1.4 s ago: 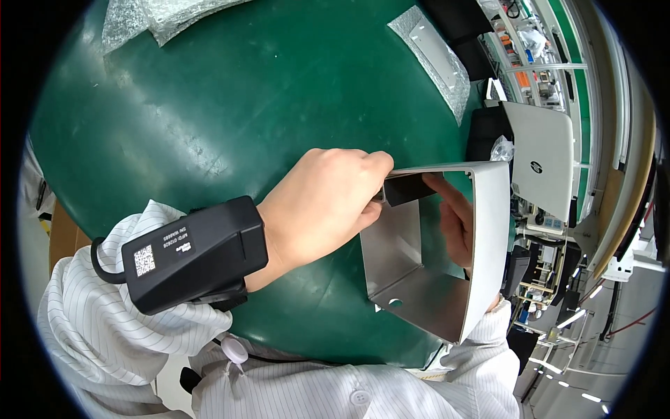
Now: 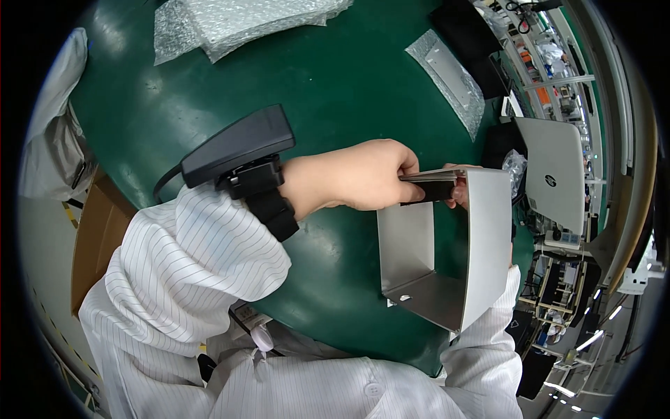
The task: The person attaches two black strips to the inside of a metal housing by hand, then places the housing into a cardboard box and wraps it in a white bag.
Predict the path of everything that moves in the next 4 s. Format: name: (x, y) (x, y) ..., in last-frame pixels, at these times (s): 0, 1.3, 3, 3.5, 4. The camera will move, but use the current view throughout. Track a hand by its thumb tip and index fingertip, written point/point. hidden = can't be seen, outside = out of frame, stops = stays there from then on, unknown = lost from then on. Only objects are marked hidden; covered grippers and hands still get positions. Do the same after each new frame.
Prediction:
silver metal housing: (445, 246) (439, 235) (345, 137) (379, 155) (353, 147)
black strip: (431, 191) (417, 180) (384, 134) (411, 154) (400, 145)
left hand: (416, 196)/(400, 194) (382, 196)/(401, 180) (332, 107)/(322, 95) (397, 139)/(376, 93) (372, 144)/(349, 122)
right hand: (449, 188)/(437, 173) (412, 193)/(428, 152) (426, 178)/(424, 174) (432, 177)/(435, 166) (382, 181)/(384, 143)

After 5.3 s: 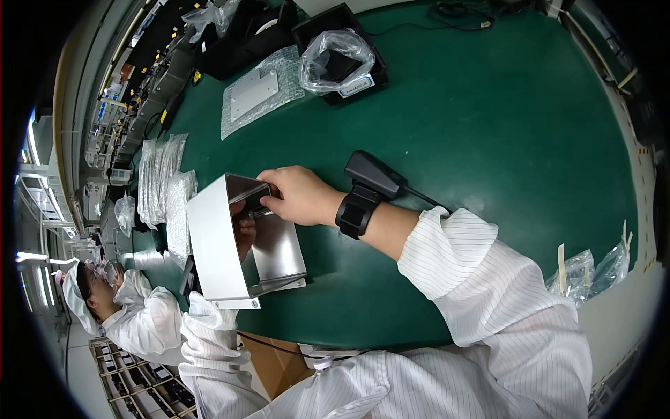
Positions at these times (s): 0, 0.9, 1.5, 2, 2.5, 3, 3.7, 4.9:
silver metal housing: (243, 241) (247, 237) (246, 238) (258, 221) (229, 205) (206, 232) (171, 141) (172, 154)
black strip: (253, 197) (258, 197) (258, 198) (279, 176) (247, 180) (213, 185) hidden hidden
left hand: (238, 200)/(239, 197) (239, 199)/(239, 199) (226, 212)/(237, 205) (237, 209)/(247, 200) (230, 194)/(239, 183) (221, 187)/(235, 169) (231, 189)/(231, 184) (260, 324)/(254, 319)
right hand: (264, 202)/(261, 187) (264, 200)/(259, 184) (269, 206)/(262, 183) (285, 189)/(276, 170) (282, 230)/(264, 199) (265, 276)/(247, 264) (205, 145)/(190, 133) (265, 248)/(253, 249)

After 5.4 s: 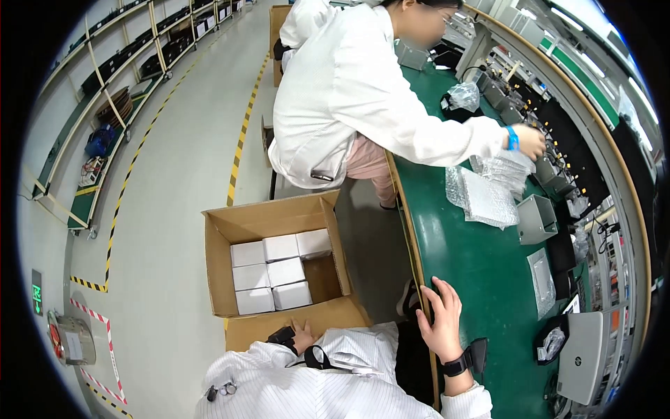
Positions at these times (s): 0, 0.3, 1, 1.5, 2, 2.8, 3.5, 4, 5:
boxy item in white bag: (292, 295) (292, 295) (295, 295) (298, 294) (290, 302) (288, 299) (309, 286) (299, 251) (568, 361)
left hand: (321, 332)/(308, 320) (331, 317)/(319, 303) (299, 299)/(293, 285) (301, 303)/(296, 291) (304, 307)/(300, 300) (304, 299)/(303, 300) (288, 299)/(292, 294) (263, 268)/(261, 259) (528, 315)/(534, 308)
right hand: (422, 313)/(425, 288) (426, 316)/(426, 291) (430, 328)/(420, 310) (429, 334)/(417, 318) (429, 335)/(416, 316) (421, 334)/(414, 319) (426, 319)/(417, 298) (411, 317)/(426, 284) (518, 351)/(543, 351)

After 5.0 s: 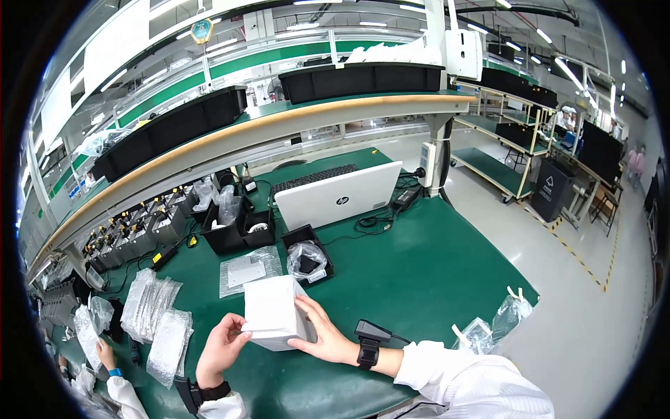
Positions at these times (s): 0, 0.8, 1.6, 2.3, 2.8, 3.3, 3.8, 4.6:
boxy item in white bag: (275, 312) (271, 325) (271, 333) (257, 335) (258, 342) (250, 342) (242, 341) (231, 330)
left hand: (249, 336)/(244, 327) (253, 314)/(240, 316) (245, 323)/(239, 326) (240, 303)/(235, 309) (252, 318)/(241, 319) (248, 300)/(241, 306) (219, 292)/(225, 311) (167, 297)/(190, 320)
right hand: (290, 343)/(295, 301) (260, 308)/(255, 288) (262, 319)/(243, 300) (262, 332)/(243, 310) (262, 338)/(242, 319) (261, 323)/(246, 305) (255, 322)/(240, 302) (250, 282)/(249, 292)

